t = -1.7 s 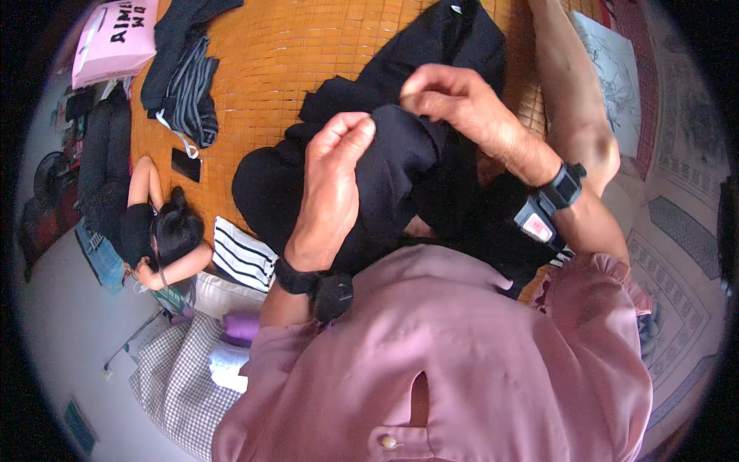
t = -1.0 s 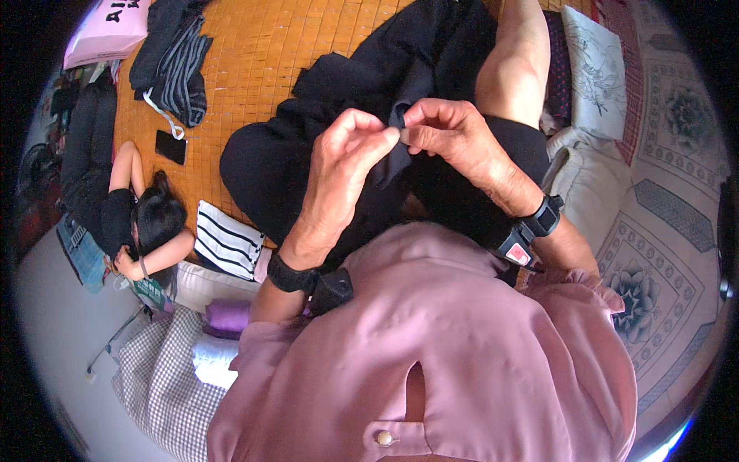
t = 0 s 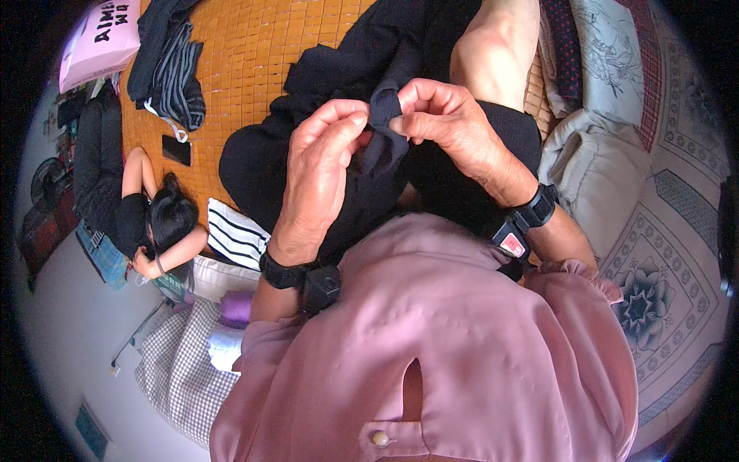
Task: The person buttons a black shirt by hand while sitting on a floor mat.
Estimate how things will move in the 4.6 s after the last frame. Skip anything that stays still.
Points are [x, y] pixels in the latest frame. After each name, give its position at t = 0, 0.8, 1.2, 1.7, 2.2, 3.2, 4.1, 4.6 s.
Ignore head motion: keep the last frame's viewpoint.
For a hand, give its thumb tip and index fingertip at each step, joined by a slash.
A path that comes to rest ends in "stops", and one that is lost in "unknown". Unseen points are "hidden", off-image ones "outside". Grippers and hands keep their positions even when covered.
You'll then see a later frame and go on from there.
black button-up shirt: [372, 83] [366, 80] [362, 79] [360, 81] [363, 85] [368, 84] [366, 65] [356, 81]
left hand: [359, 120]/[369, 113] [386, 125]/[380, 108] [376, 134]/[374, 116] [365, 131]/[367, 122] [369, 130]/[374, 125] [363, 124]/[360, 112] stops
right hand: [395, 126]/[404, 119] [402, 120]/[392, 104] [396, 123]/[385, 107] [385, 135]/[387, 125] [384, 137]/[385, 131] [387, 136]/[387, 129] [389, 122]/[394, 107] [388, 129]/[388, 129]

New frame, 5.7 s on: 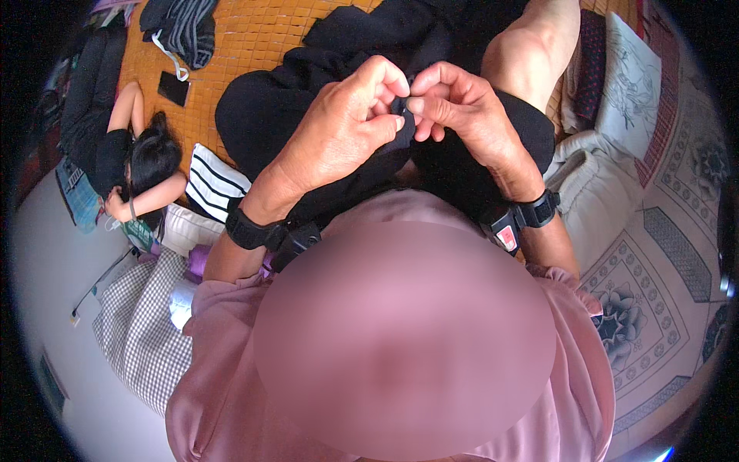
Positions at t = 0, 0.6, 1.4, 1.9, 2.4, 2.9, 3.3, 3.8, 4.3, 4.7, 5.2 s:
black button-up shirt: [387, 49] [387, 57] [398, 49] [401, 46] [401, 45] [395, 53] [382, 62] [333, 107] [371, 76] [398, 48] [404, 54]
left hand: [397, 121]/[398, 95] [388, 136]/[386, 108] [389, 112]/[380, 91] [391, 107]/[389, 79] [385, 90]/[383, 69] [358, 88]/[360, 78] [297, 101]/[298, 93] [243, 146]/[244, 139] [300, 138]/[303, 127] [360, 91]/[362, 87] [375, 95]/[380, 92]
right hand: [415, 102]/[415, 100] [403, 113]/[405, 117] [411, 104]/[406, 108] [404, 98]/[404, 103] [406, 100]/[404, 89] [398, 113]/[392, 111] [401, 115]/[398, 109] [427, 34]/[396, 13] outside [436, 46]/[430, 36] [382, 104]/[385, 96]

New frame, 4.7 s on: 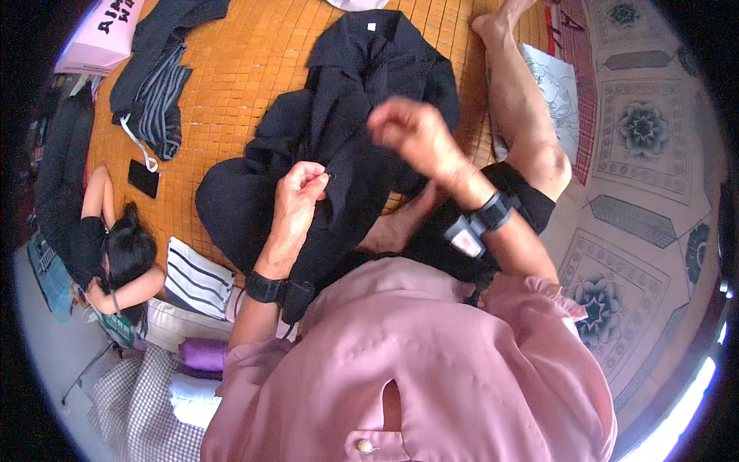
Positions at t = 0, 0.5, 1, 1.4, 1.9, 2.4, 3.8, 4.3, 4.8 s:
black button-up shirt: [352, 133] [359, 138] [361, 147] [363, 143] [360, 144] [359, 139] [360, 137] [350, 147] [357, 138]
left hand: [325, 177]/[327, 172] [340, 179]/[343, 175] [335, 197]/[327, 184] [339, 183]/[332, 170] [347, 177]/[344, 164] [348, 177]/[344, 169] [355, 178]/[351, 168] [303, 177]/[304, 167] [322, 151]/[320, 147]
right hand: [385, 128]/[379, 120] [347, 186]/[347, 178] [352, 189]/[355, 183] [353, 180]/[351, 179] [358, 177]/[357, 178] [362, 175]/[361, 178] [369, 164]/[369, 175] [357, 217]/[360, 221] [375, 155]/[374, 155]

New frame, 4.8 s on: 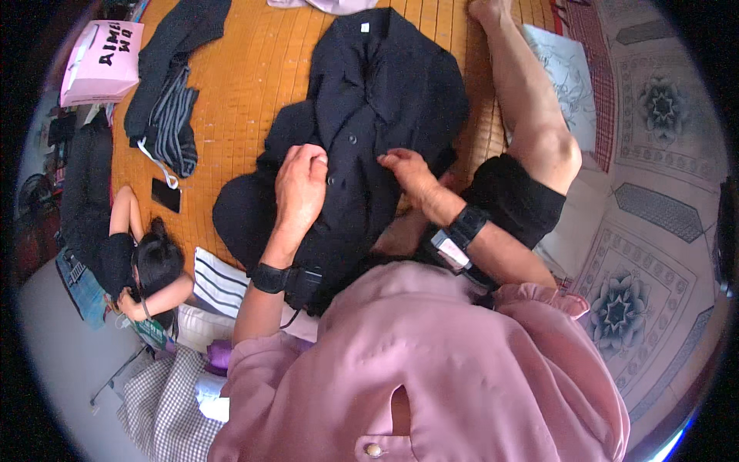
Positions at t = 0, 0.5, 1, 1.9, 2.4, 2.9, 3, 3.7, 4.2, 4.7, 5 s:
black button-up shirt: [360, 141] [361, 134] [367, 144] [367, 130] [362, 156] [376, 160] [383, 157] [381, 167] [375, 161] [375, 155] [373, 147]
left hand: [324, 158]/[322, 155] [347, 139]/[343, 138] [349, 146]/[352, 146] [385, 171]/[377, 168] [364, 205]/[357, 195] [363, 188]/[359, 190] [369, 174]/[367, 174] [390, 159]/[394, 150] [380, 154]/[380, 150] [380, 145]/[375, 141] [385, 153]/[386, 155]
right hand: [382, 155]/[383, 155] [376, 143]/[369, 148] [388, 175]/[398, 161] [393, 196]/[391, 179] [407, 147]/[388, 123] [428, 165]/[416, 153] [424, 164]/[413, 155] [408, 151]/[401, 143] [389, 132]/[383, 124] [392, 151]/[393, 153] [396, 166]/[395, 169]

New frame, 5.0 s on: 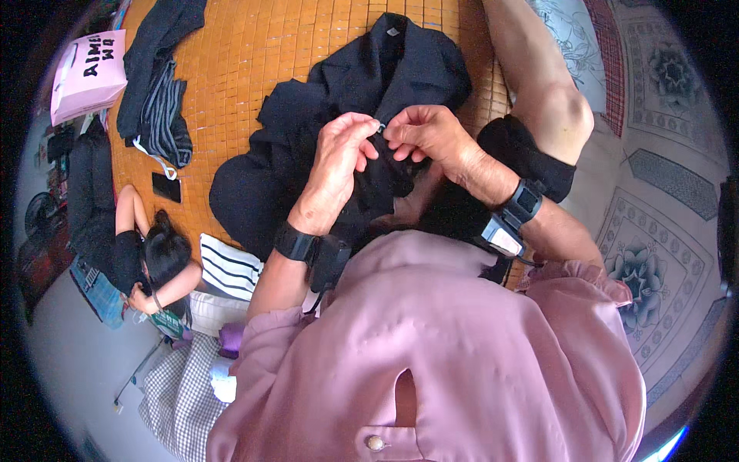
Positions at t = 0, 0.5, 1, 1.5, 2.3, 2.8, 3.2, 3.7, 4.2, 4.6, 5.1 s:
left hand: [375, 121]/[377, 123] [384, 129]/[386, 133] [383, 124]/[387, 130] [390, 131]/[387, 127] [389, 142]/[394, 129] [386, 132]/[388, 131] [384, 134]/[385, 133] [381, 134]/[377, 129] [379, 134]/[377, 126] [382, 138]/[383, 135] [371, 131]/[372, 131]
right hand: [390, 133]/[389, 137] [398, 137]/[398, 138] [403, 134]/[402, 139] [398, 131]/[398, 134] [400, 124]/[399, 132] [398, 120]/[404, 133] [397, 129]/[402, 135] [395, 127]/[397, 136] [390, 119]/[390, 139] [391, 120]/[390, 144] [384, 121]/[393, 142]

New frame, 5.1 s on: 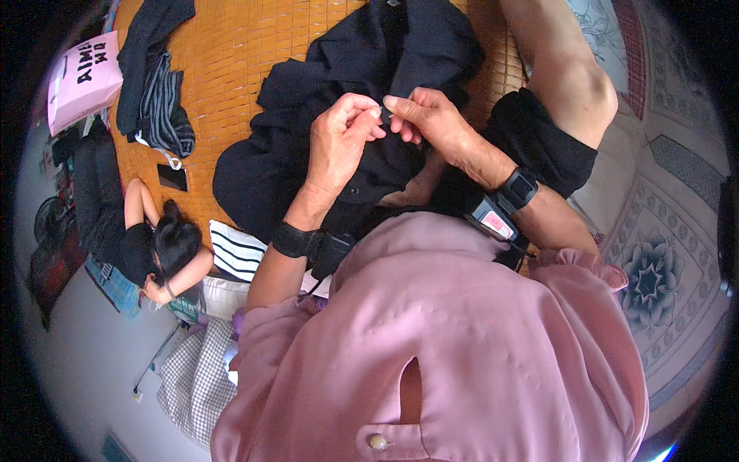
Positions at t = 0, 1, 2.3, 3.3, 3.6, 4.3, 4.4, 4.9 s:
black button-up shirt: [364, 90] [365, 93] [357, 98] [361, 76] [363, 71] [362, 74] stops
left hand: [372, 109]/[373, 109] [379, 113]/[381, 119] [343, 108]/[348, 111] [286, 168]/[283, 161] [344, 179]/[333, 156] [323, 203]/[320, 211] [308, 226]/[306, 234] [362, 149]/[344, 128]
right hand: [386, 98]/[397, 120] [397, 118]/[396, 119] outside outside outside [469, 13]/[459, 3] [465, 12]/[457, 3] outside

